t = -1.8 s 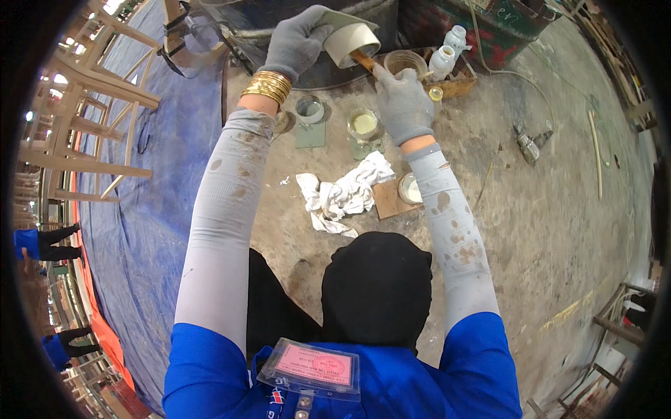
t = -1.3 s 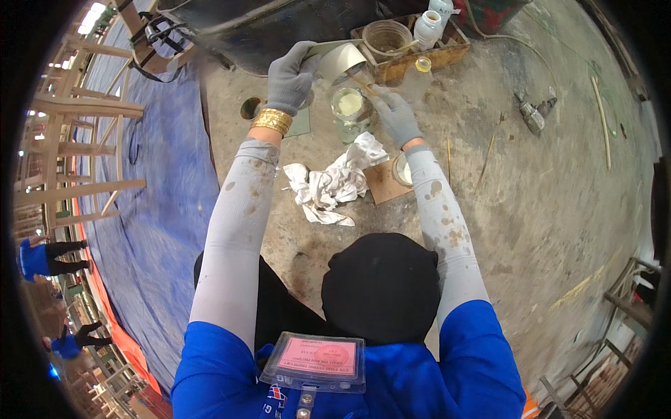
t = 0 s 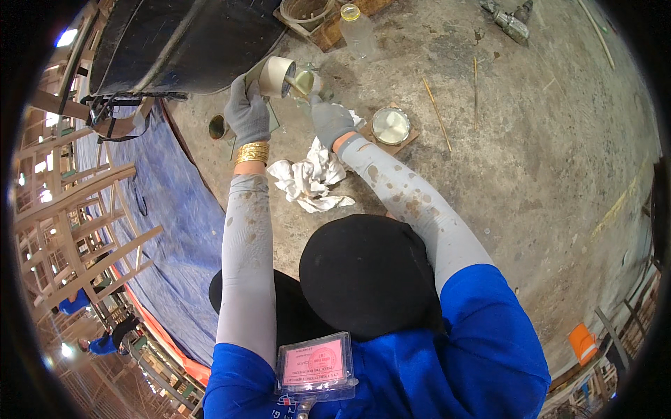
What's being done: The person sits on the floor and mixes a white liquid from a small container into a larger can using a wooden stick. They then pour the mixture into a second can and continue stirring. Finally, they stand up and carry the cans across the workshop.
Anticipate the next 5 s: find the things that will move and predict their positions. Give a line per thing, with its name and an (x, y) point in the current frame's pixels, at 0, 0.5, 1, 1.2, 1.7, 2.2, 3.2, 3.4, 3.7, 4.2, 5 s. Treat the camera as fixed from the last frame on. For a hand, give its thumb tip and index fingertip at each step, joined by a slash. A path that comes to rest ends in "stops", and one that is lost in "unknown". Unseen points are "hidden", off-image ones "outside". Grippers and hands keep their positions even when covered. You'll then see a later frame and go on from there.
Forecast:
beige cup on green square base: (276, 76) (276, 77) (278, 74) (275, 79) (274, 76) (263, 80) (270, 77) (271, 81) (269, 88) (266, 82) (252, 83)
flat wooden stirring stick: (298, 88) (297, 92) (301, 84) (295, 91) (312, 85) (320, 99) (300, 94) (294, 90) (297, 92) (319, 89) (323, 94)
left hand: (254, 83)/(250, 76) (256, 81)/(253, 75) (255, 79)/(254, 72) (255, 82)/(252, 75) (252, 83)/(249, 76) (245, 84)/(240, 80) (239, 82)/(235, 73) (242, 82)/(238, 73) (240, 86)/(237, 79) (236, 84)/(232, 77) (223, 89)/(219, 83)
right hand: (319, 114)/(320, 99) (318, 112)/(315, 102) (317, 113)/(318, 103) (313, 113)/(316, 104) (319, 106)/(323, 105) (325, 110)/(333, 115) (323, 107)/(317, 94) (322, 112)/(319, 97) (320, 113)/(322, 103) (322, 103)/(331, 105) (334, 106)/(343, 108)

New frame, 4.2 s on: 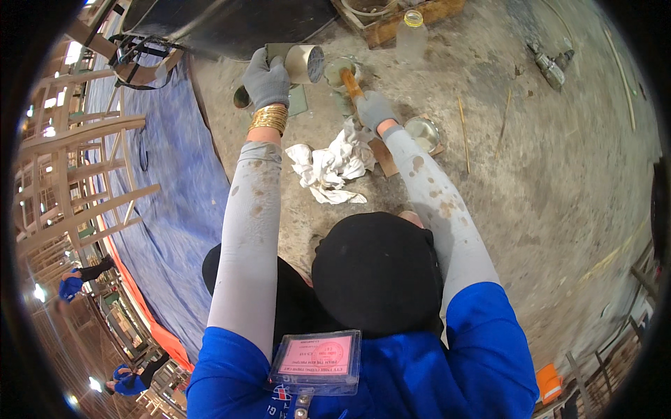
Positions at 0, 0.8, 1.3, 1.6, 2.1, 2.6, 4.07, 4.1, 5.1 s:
beige cup on green square base: (304, 64) (289, 63) (308, 55) (296, 57) (293, 41) (294, 33) (275, 62) (276, 63) (266, 62)
flat wooden stirring stick: (351, 84) (355, 90) (324, 80) (317, 73) (314, 65) (312, 45) (355, 73) (352, 72) (368, 90)
left hand: (273, 59)/(270, 51) (258, 61)/(255, 54) (273, 50)/(272, 40) (262, 47)/(261, 37) (260, 34)/(257, 23) (253, 28)/(249, 17) (238, 58)/(237, 53) (240, 60)/(238, 55) (226, 76)/(224, 74)
right hand: (352, 98)/(358, 102) (363, 104)/(371, 108) (341, 96)/(342, 87) (340, 91)/(343, 83) (320, 76)/(322, 67) (330, 64)/(323, 48) (370, 83)/(365, 76) (368, 87)/(366, 75) (394, 101)/(384, 89)

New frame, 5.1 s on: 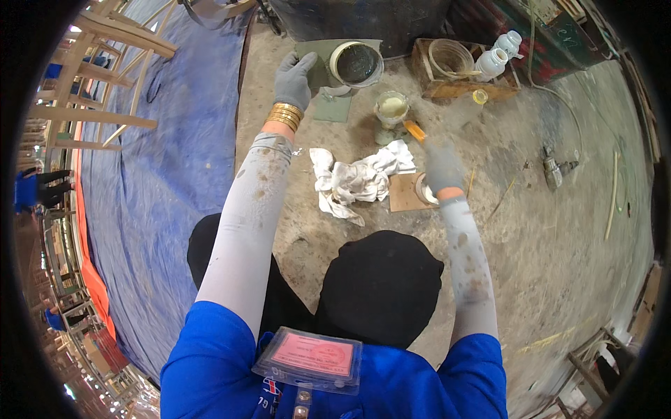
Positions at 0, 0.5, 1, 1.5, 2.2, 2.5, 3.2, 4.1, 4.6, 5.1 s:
beige cup on green square base: (355, 64) (368, 60) (372, 74) (371, 59) (371, 38) (375, 19) (384, 35) (302, 105) (280, 128) (275, 125)
flat wooden stirring stick: (417, 133) (389, 79) (373, 81) (401, 63) (403, 48) (406, 38) (396, 79) (417, 118) (461, 76) (457, 72)
left hand: (314, 53)/(312, 50) (321, 49)/(322, 41) (346, 41)/(345, 36) (357, 19)/(352, 6) outside outside (343, 11)/(343, 5) (283, 118)/(278, 120) (271, 140)/(256, 155) (306, 155)/(281, 157)
right hand: (435, 153)/(430, 139) (421, 110)/(417, 101) (398, 93)/(394, 90) (426, 87)/(404, 66) (442, 71)/(414, 49) (443, 72)/(422, 43) (420, 107)/(402, 99) (419, 145)/(419, 128) (469, 89)/(474, 85) (437, 103)/(443, 86)

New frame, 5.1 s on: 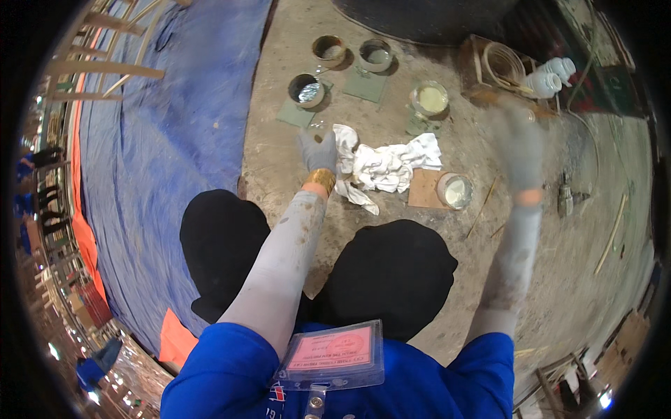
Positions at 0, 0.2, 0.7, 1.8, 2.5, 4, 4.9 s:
beige cup on green square base: (306, 92) (306, 92) (306, 92) (306, 92) (306, 92) (296, 76) (240, 100)
crumpled white rag: (385, 167) (380, 166) (358, 166) stops
thin wooden stick: (481, 207) (481, 207) (481, 207) (520, 215) hidden hidden hidden
thin wooden stick: (519, 223) (519, 223) (519, 223) (531, 217) hidden hidden hidden
left hand: (336, 129)/(308, 124) (354, 147)/(334, 142) (418, 176)/(419, 150) (427, 188)/(420, 179) (402, 115)/(401, 106) (286, 101)/(294, 99) (238, 124)/(244, 116)
right hand: (498, 118)/(507, 102) (411, 175)/(427, 154) (454, 222)/(456, 221) (506, 225)/(509, 230) (563, 113)/(564, 108) (388, 105)/(391, 103) (327, 87)/(332, 79)

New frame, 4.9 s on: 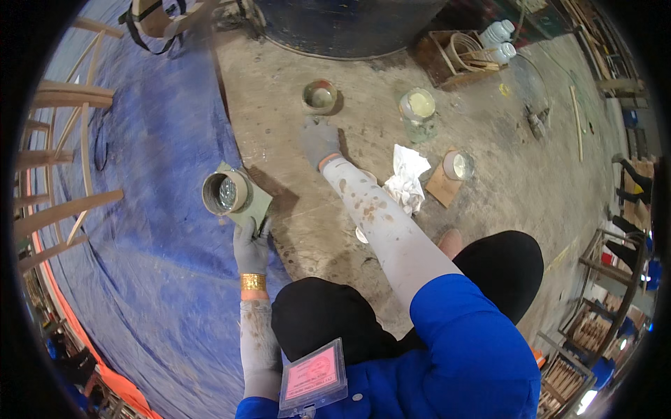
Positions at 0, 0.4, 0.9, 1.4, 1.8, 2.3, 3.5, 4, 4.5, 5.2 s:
beige cup on green square base: (228, 194) (256, 158) (267, 155) (264, 154) (299, 135) (320, 92) hidden hidden hidden hidden
gray cup on green square base: hidden hidden (243, 160) (252, 155) (265, 149) (251, 127) hidden hidden hidden hidden
brown stained cup on base: (320, 98) (329, 94) (295, 97) (281, 142) (315, 151) (336, 131) hidden hidden hidden hidden
white glue cup on cardboard base: (457, 166) (457, 166) (457, 166) (457, 166) (471, 172) (462, 165) (647, 246) hidden (655, 175) (649, 148)
left hand: (249, 220)/(249, 208) (270, 194)/(268, 182) (280, 188)/(279, 186) (279, 182)/(287, 176) (290, 179)/(295, 171) (294, 174)/(297, 164) unknown
right hand: (309, 139)/(309, 128) (316, 122)/(339, 117) (305, 135)/(303, 140) (290, 175)/(296, 180) (438, 181)/(450, 186) (450, 179)/(450, 182) (647, 259)/(643, 258) unknown

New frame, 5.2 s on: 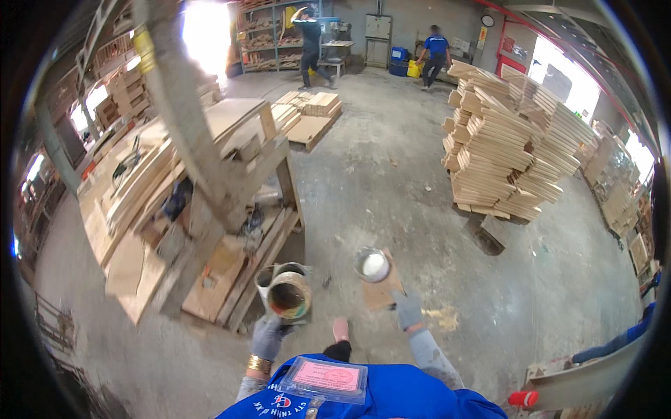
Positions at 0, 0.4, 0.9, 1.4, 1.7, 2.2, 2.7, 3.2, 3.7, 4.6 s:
beige cup on green square base: (290, 273) (359, 131) (339, 94) (358, 58) (350, 56) (352, 50) (330, 52) (308, 47) (289, 52) (278, 48)
gray cup on green square base: (265, 280) (306, 151) (329, 94) (351, 58) (345, 56) hidden hidden hidden (287, 51) (275, 48)
brown stained cup on base: (289, 296) (350, 137) (340, 99) (357, 61) (351, 59) (351, 51) (331, 52) (309, 47) (291, 52) (279, 49)
white glue cup on cardboard base: (372, 265) (424, 186) (381, 93) (401, 77) (383, 59) (384, 60) (349, 49) (325, 48) (300, 49) (290, 50)
left hand: (277, 314)/(286, 310) (343, 148)/(348, 149) (338, 102)/(340, 105) (356, 64)/(357, 65) (351, 60)/(351, 61) (352, 52)/(352, 53) (333, 53)/(333, 54) (312, 48)/(311, 48) (295, 52)/(293, 53) (278, 48)/(278, 50)
right hand: (393, 292)/(390, 290) (434, 211)/(434, 212) (393, 107)/(391, 109) (408, 85)/(408, 87) (390, 66)/(390, 68) (389, 66)/(389, 67) (355, 54)/(354, 55) (330, 52)/(329, 54) (305, 53)/(304, 54) (294, 52)/(294, 54)

